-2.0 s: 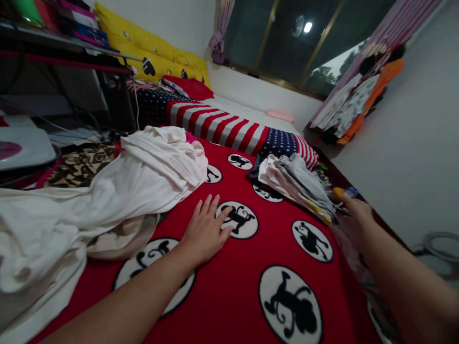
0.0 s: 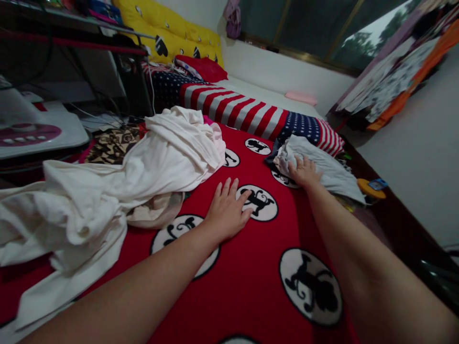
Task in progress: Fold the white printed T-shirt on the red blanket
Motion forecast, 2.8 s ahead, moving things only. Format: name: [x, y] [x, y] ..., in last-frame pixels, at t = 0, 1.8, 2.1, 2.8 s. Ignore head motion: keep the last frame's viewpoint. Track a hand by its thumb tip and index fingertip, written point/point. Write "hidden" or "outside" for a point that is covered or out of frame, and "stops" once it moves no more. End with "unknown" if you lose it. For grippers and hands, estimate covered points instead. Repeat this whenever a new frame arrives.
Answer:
white T-shirt with blue print: [122, 186] [142, 173] [178, 188] [256, 221]
folded light grey garment: [316, 166] [332, 171] stops
left hand: [252, 208]/[250, 190] [111, 204]/[119, 172] unknown
right hand: [289, 161]/[296, 155] [260, 228]/[259, 216] [260, 228]/[259, 216] unknown

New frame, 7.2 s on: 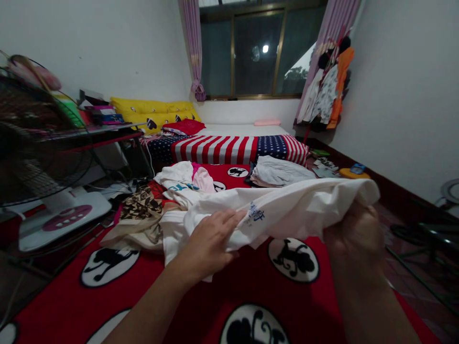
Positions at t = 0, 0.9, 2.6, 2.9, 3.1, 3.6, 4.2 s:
white T-shirt with blue print: [255, 215] [217, 234] [278, 254] [267, 249] [255, 267] [250, 276] [251, 276]
cream shirt with teal print: [178, 182] [178, 182] [178, 182] [178, 182] [184, 190] [169, 188] [153, 194]
left hand: [234, 246]/[246, 213] [208, 206]/[211, 198] [232, 258]/[240, 256] [213, 206]/[217, 201] [203, 203]/[200, 191] [159, 198]/[151, 188] [153, 205]/[159, 198]
right hand: [350, 185]/[350, 188] [249, 249]/[241, 217] unknown

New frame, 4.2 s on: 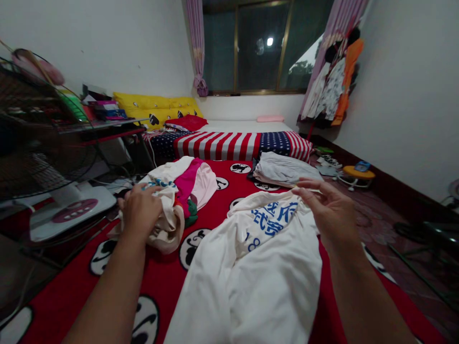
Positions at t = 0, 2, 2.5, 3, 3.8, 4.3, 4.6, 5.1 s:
white T-shirt with blue print: [255, 268] [324, 256] [244, 244] [245, 245] [259, 266] [250, 281] [251, 271] [257, 262]
cream shirt with teal print: [158, 188] [150, 197] stops
left hand: [158, 198]/[164, 192] [260, 322]/[274, 308] [208, 203]/[203, 194] [220, 218]/[216, 209] [158, 269]/[172, 272] unknown

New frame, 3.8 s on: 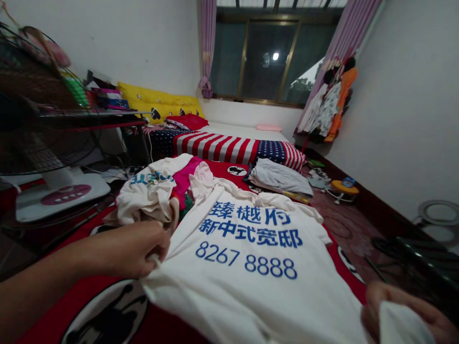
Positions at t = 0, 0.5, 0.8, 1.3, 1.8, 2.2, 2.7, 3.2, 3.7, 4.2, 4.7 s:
white T-shirt with blue print: [247, 258] [238, 271] [239, 265] [245, 257] [247, 260] [248, 261] [250, 261] [244, 253] [236, 255] stops

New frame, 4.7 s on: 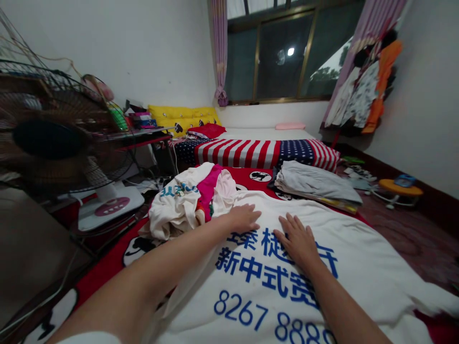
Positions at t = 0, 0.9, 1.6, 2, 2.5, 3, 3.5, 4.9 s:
white T-shirt with blue print: [269, 282] [269, 284] [266, 287] [265, 289] [266, 287] [267, 291] [267, 291] [274, 300]
left hand: [259, 225]/[258, 214] [187, 197]/[185, 190] unknown
right hand: [276, 230]/[280, 217] [276, 229]/[280, 217] [277, 229]/[280, 217] [276, 229]/[280, 217] [276, 229]/[277, 216] [280, 226]/[279, 218] [311, 261]/[303, 249] outside

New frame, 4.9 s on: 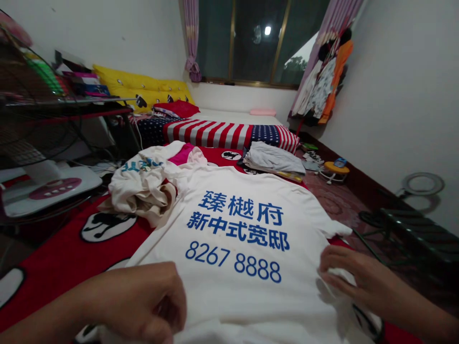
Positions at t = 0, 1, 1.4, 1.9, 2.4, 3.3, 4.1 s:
white T-shirt with blue print: [237, 248] [237, 243] [238, 244] [246, 246] [251, 249] [262, 243] [262, 237]
left hand: [186, 322]/[194, 310] [192, 181]/[177, 172] [172, 168]/[176, 162] [226, 205]/[232, 179] [147, 289]/[135, 299] [233, 336]/[214, 330] [231, 330]/[229, 328]
right hand: [321, 273]/[318, 271] [256, 228]/[255, 217] [256, 228]/[255, 216] [257, 228]/[256, 217] [210, 290]/[213, 292] [252, 200]/[254, 195] [251, 181]/[252, 176]

